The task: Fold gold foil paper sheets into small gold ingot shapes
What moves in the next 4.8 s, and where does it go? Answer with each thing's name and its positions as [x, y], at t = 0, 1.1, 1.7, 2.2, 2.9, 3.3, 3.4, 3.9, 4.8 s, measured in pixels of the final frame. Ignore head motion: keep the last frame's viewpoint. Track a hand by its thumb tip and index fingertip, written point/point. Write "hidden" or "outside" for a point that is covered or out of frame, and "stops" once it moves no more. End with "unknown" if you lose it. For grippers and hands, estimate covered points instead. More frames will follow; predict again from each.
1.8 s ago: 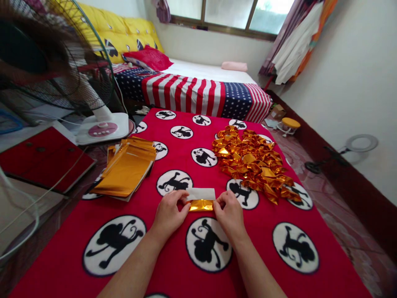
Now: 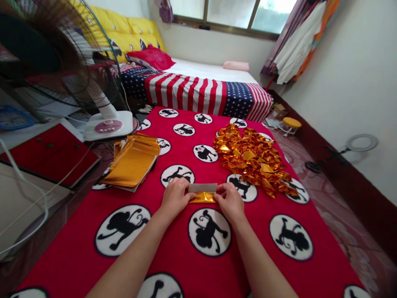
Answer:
left hand: [194, 193]/[189, 193] [196, 189]/[191, 180] [192, 190]/[189, 179] [195, 191]/[197, 192] [198, 195]/[196, 192] [190, 195]/[196, 191] [194, 196]/[196, 191] [189, 195]/[195, 190] [186, 194]/[195, 192]
right hand: [217, 194]/[216, 192] [209, 191]/[210, 197] [211, 192]/[213, 190] [203, 191]/[206, 192] [204, 193]/[209, 193] [210, 197]/[209, 193] [208, 197]/[209, 193] [209, 198]/[208, 194] [194, 220]/[205, 194]

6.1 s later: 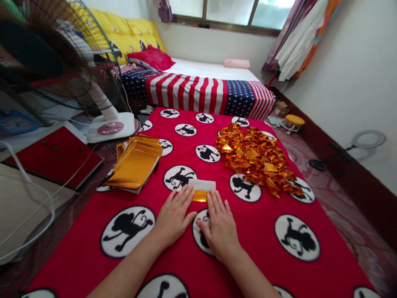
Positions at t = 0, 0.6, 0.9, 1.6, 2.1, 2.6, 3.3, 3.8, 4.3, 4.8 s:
gold foil paper sheet with white backing: [201, 191] [202, 191] [202, 191] [199, 174] [207, 180] [207, 181] [204, 182] [205, 183] [205, 182] [206, 185]
left hand: [194, 212]/[197, 191] [197, 213]/[200, 194] [195, 213]/[201, 194] [193, 178]/[195, 176] [199, 177]/[199, 172] [202, 181]/[200, 172] [200, 182]/[201, 171] [200, 180]/[197, 170] [194, 176]/[195, 174] [199, 179]/[198, 175]
right hand: [197, 218]/[205, 195] [204, 215]/[208, 195] [180, 222]/[190, 192] [216, 192]/[227, 173] [215, 179]/[218, 170] [215, 180]/[217, 171] [216, 180]/[215, 179] [217, 180]/[217, 179] [223, 179]/[222, 175] [217, 181]/[217, 176]

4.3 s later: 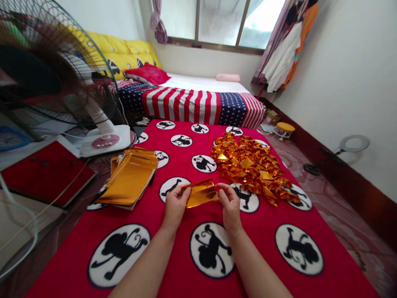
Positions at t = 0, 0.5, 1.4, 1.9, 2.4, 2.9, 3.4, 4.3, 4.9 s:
gold foil paper sheet with white backing: [202, 194] [203, 198] [205, 196] [204, 199] [207, 202] [208, 201] [208, 200] [209, 198] [205, 205]
left hand: [191, 188]/[192, 186] [196, 191]/[195, 187] [197, 194]/[195, 180] [197, 199]/[199, 182] [198, 201]/[203, 198] [202, 202]/[203, 203] [198, 203]/[203, 202] [200, 198]/[204, 195] [200, 196]/[201, 198]

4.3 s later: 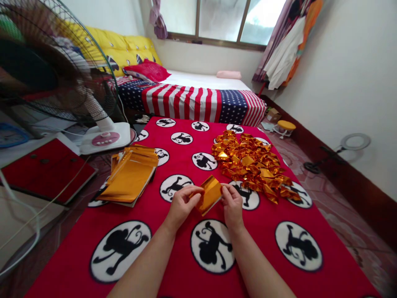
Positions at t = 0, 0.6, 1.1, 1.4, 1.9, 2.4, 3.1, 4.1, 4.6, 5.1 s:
gold foil paper sheet with white backing: [210, 195] [205, 202] [205, 203] [204, 202] [203, 200] [205, 194] [200, 187] [198, 189] [199, 189] [198, 183]
left hand: [200, 195]/[204, 192] [201, 193]/[201, 195] [200, 192]/[201, 188] [205, 199]/[202, 185] [197, 191]/[193, 179] [192, 193]/[198, 191] [189, 195]/[194, 184] [187, 192]/[195, 186] [185, 192]/[193, 184] [187, 190]/[192, 181]
right hand: [224, 187]/[221, 185] [220, 190]/[219, 185] [216, 191]/[215, 191] [218, 189]/[216, 192] [216, 191]/[217, 186] [221, 189]/[219, 189] [212, 197]/[211, 190] [212, 196]/[209, 195] [214, 198]/[209, 196] [217, 193]/[212, 194]

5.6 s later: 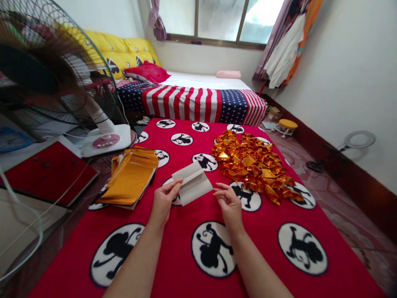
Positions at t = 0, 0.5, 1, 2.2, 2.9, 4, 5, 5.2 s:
gold foil paper sheet with white backing: [192, 183] [191, 186] [189, 200] [194, 202] [192, 198] [190, 196] stops
left hand: [181, 185]/[181, 180] [182, 187]/[180, 181] [183, 190]/[181, 196] [185, 196]/[187, 194] [185, 193]/[180, 177] [176, 209]/[191, 198] [184, 196]/[185, 198] [182, 194]/[185, 196]
right hand: [219, 195]/[214, 197] [218, 194]/[214, 197] [218, 195]/[214, 197] [210, 201]/[210, 190] [214, 200]/[207, 193] [205, 197]/[199, 197] [203, 196]/[203, 199] [205, 194]/[203, 198]

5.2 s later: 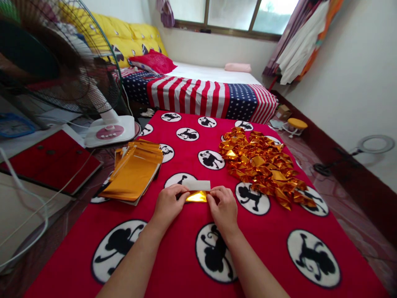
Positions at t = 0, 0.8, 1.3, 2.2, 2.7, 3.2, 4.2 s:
gold foil paper sheet with white backing: [197, 191] [197, 191] [196, 191] [198, 191] [199, 192] [203, 198] [203, 196]
left hand: [187, 193]/[190, 194] [185, 195]/[186, 196] [183, 192]/[182, 191] [186, 195]/[192, 197] [197, 208]/[204, 197] [203, 207]/[206, 204] [195, 178]/[195, 168]
right hand: [211, 194]/[209, 198] [213, 193]/[210, 197] [212, 194]/[212, 198] [213, 192]/[212, 175] [211, 187]/[209, 188] [222, 204]/[219, 204] [208, 212]/[206, 214]

